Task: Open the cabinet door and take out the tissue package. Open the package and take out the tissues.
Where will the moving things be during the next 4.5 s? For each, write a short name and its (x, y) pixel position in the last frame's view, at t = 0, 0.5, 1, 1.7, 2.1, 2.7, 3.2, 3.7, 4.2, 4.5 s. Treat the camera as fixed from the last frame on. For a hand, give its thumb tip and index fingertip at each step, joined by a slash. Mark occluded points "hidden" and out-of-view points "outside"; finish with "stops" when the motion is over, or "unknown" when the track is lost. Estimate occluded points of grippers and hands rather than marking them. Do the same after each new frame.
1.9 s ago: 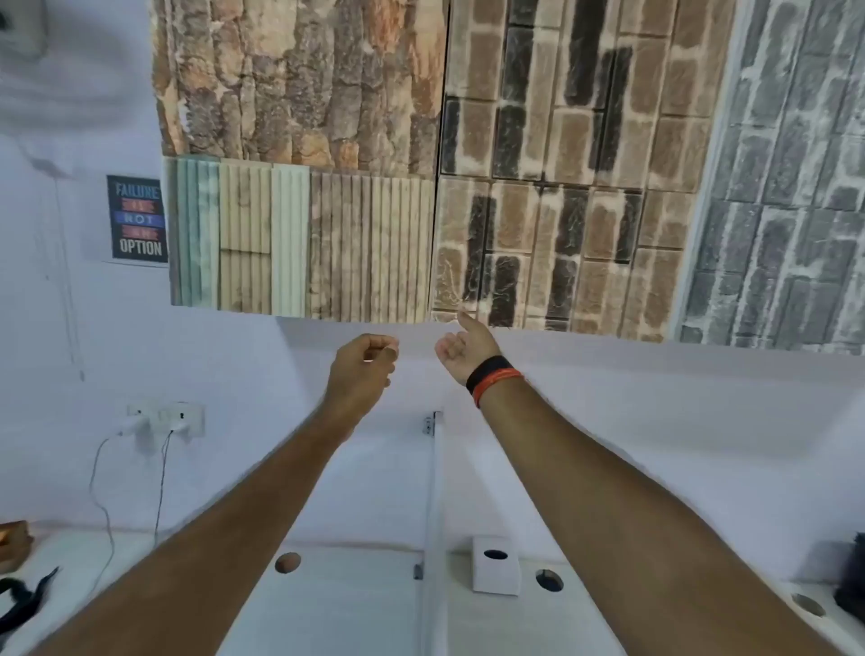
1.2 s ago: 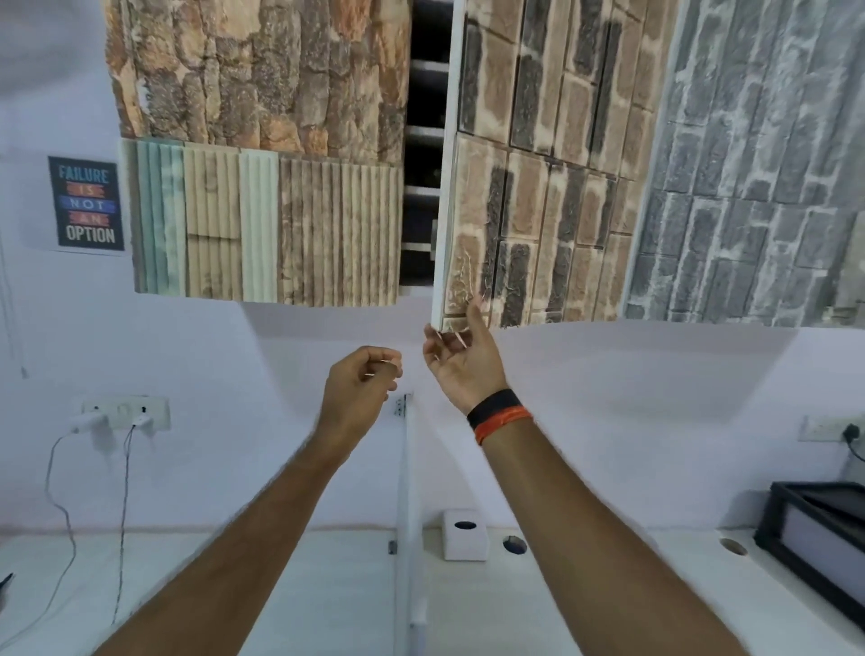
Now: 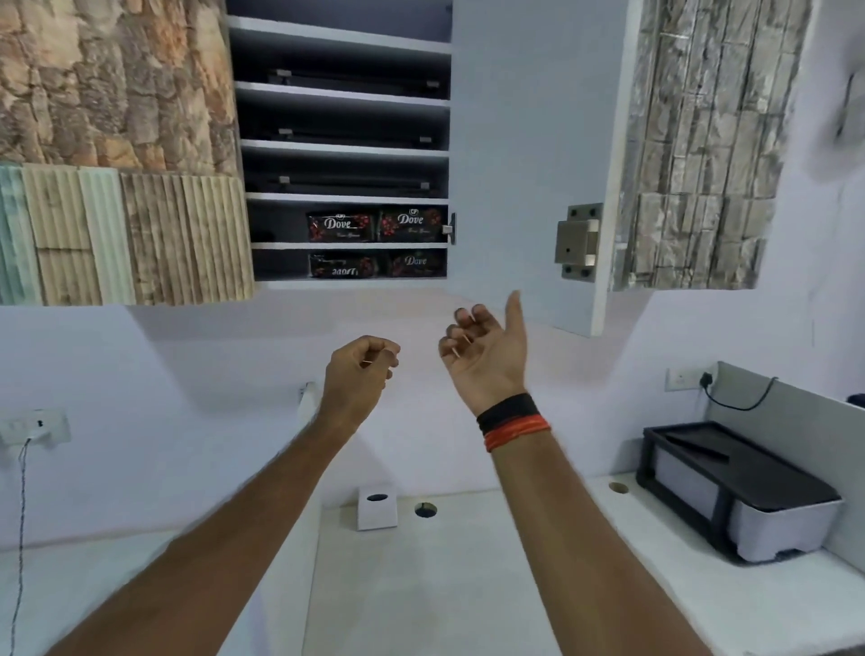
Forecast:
brown brick-patterned cabinet door: (541, 156) (554, 182) (554, 182) (554, 182) (554, 182) (554, 182) (554, 182) (554, 182) hidden hidden
Dove plastic tissue package: (343, 265) (343, 265) (343, 265) (324, 302) (320, 343) (334, 369) (343, 384) (369, 420) (390, 521) (386, 585)
stack of white tissues: hidden hidden hidden hidden hidden hidden (353, 384) (402, 419) (459, 475) (417, 560)
left hand: (386, 351)/(397, 351) (296, 315)/(302, 318) (304, 308)/(312, 308) (301, 302)/(309, 313) (301, 341)/(305, 337) (315, 366)/(321, 370) (325, 377)/(324, 379) (352, 410)/(352, 409) (376, 510)/(374, 509) (384, 560)/(394, 568)
right hand: (509, 290)/(476, 315) (348, 295)/(351, 288) (370, 265)/(364, 251) (347, 292)/(368, 294) (337, 334)/(339, 342) (393, 328)/(387, 321) (363, 370)/(356, 366) (403, 408)/(400, 416) (466, 471)/(459, 469) (423, 552)/(415, 558)

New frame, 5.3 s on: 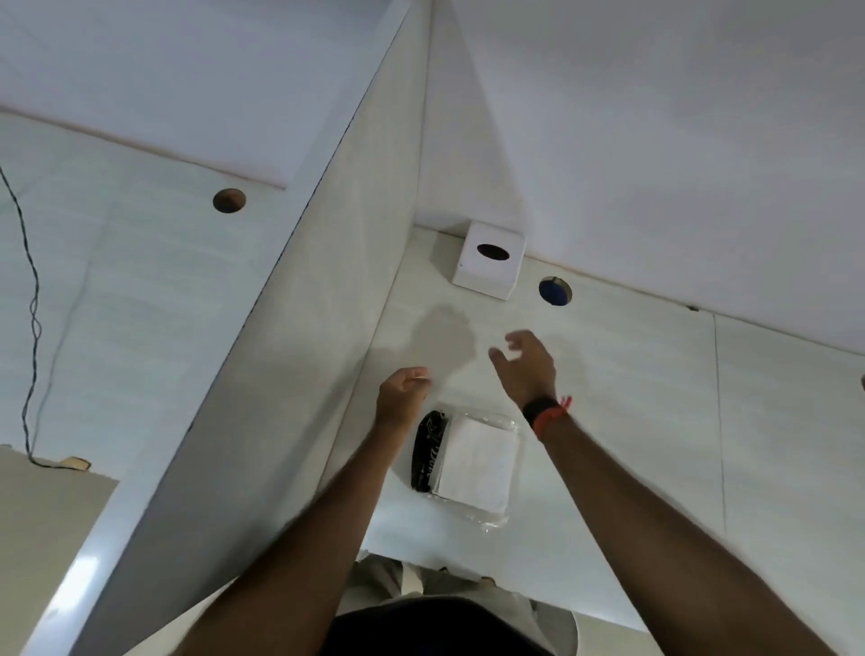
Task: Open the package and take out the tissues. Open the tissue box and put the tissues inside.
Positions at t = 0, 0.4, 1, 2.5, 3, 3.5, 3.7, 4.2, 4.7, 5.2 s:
stack of white tissues: (477, 463) (477, 463) (477, 463) (477, 463) (477, 463) (477, 463) (477, 463) (481, 463) (487, 419) (493, 401)
white tissue box with oval slot: (489, 261) (489, 261) (457, 311) (523, 321) (516, 344) stops
gray square tissue box lid: hidden hidden (434, 316) (434, 319) (415, 349) (424, 347) (417, 343) stops
left hand: (428, 387)/(429, 377) (427, 356)/(426, 349) (424, 325)/(428, 330) (422, 301)/(448, 313) (404, 331)/(411, 343) (428, 373)/(418, 374) (460, 432)/(436, 437) (472, 458)/(455, 441) (474, 409)/(480, 395) (488, 363)/(475, 365)
right hand: (492, 351)/(507, 344) (446, 272)/(480, 255) (462, 326)/(474, 331) (548, 345)/(541, 346) (534, 375)/(528, 369) (519, 411)/(523, 415) (506, 444)/(518, 457) (493, 466)/(501, 475) (512, 416)/(496, 418) (499, 393)/(495, 378)

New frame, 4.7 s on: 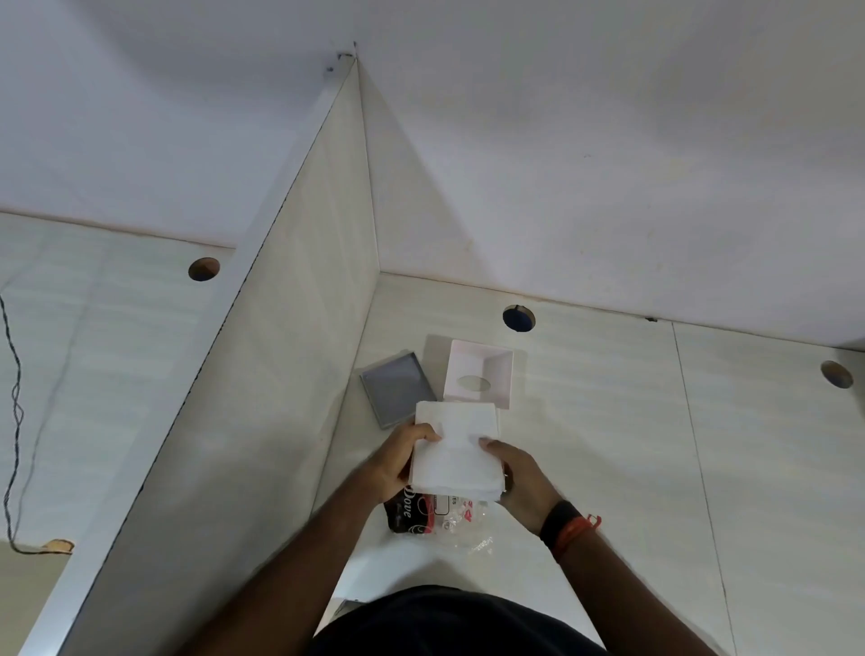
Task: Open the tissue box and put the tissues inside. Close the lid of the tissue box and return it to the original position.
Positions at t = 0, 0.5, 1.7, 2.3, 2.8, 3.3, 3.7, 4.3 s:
stack of white tissues: (457, 449) (459, 431) (488, 368) (484, 365) (482, 369) stops
left hand: (442, 441)/(450, 427) (450, 395)/(442, 398) (463, 360)/(461, 360) (449, 357)/(452, 368) (453, 359)/(450, 352) (454, 387)/(467, 354) (449, 389)/(467, 354) (445, 390)/(461, 354)
right hand: (479, 444)/(467, 447) (463, 422)/(460, 408) (513, 371)/(513, 368) (513, 367)/(507, 366) (512, 376)/(506, 383) (499, 388)/(501, 359) (493, 403)/(496, 363) (491, 409)/(494, 368)

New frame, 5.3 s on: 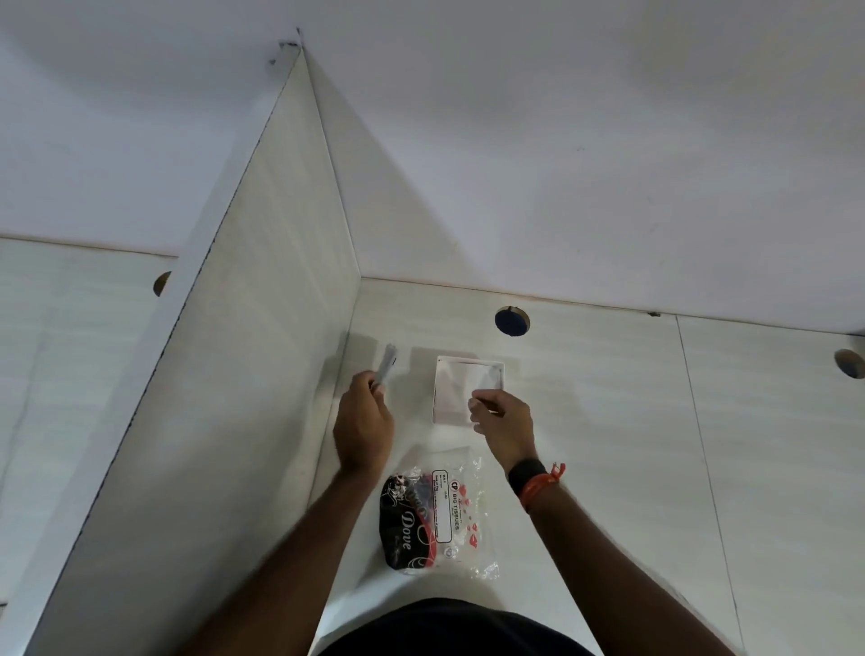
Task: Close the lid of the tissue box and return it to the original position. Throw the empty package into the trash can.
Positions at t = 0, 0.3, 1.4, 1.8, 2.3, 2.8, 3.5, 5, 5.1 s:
white tissue box with oval slot: (468, 392) (468, 392) hidden hidden (473, 368) (440, 358) (420, 317) (432, 303) (432, 303)
gray square tissue box lid: (384, 369) (451, 373) (467, 393) (468, 395) (469, 395) hidden hidden hidden hidden
left hand: (379, 394)/(376, 384) (406, 368)/(411, 355) (431, 386)/(433, 383) (433, 390)/(436, 389) (428, 363)/(441, 372) (420, 367)/(420, 370) (383, 316)/(386, 324) (421, 508)/(436, 486) (425, 510)/(437, 491)
right hand: (474, 404)/(472, 399) (479, 383)/(476, 378) (497, 390)/(499, 390) (492, 394)/(494, 401) (482, 405)/(503, 363) (489, 383)/(480, 370) (436, 328)/(441, 340) (427, 554)/(455, 475) (430, 542)/(439, 509)

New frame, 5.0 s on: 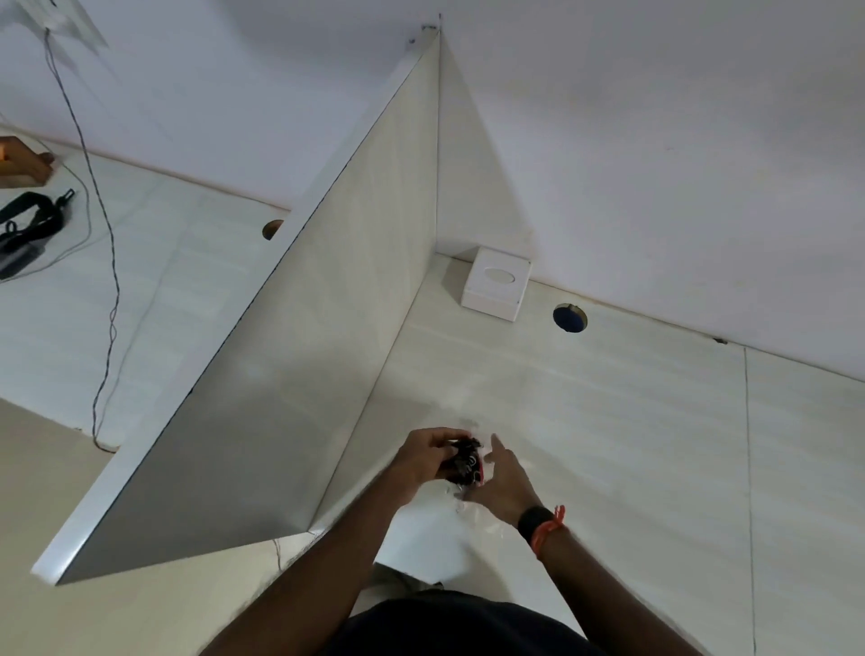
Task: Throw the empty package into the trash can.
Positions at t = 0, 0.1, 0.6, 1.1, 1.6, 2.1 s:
Dove plastic tissue package: (464, 463) (468, 467) (443, 483) (480, 584) outside outside
left hand: (452, 454)/(470, 439) (456, 455)/(470, 443) (434, 490)/(440, 479) (459, 593)/(465, 582) outside outside
right hand: (450, 496)/(487, 440) (455, 486)/(468, 463) (454, 509)/(473, 450) (457, 625)/(496, 578) outside outside

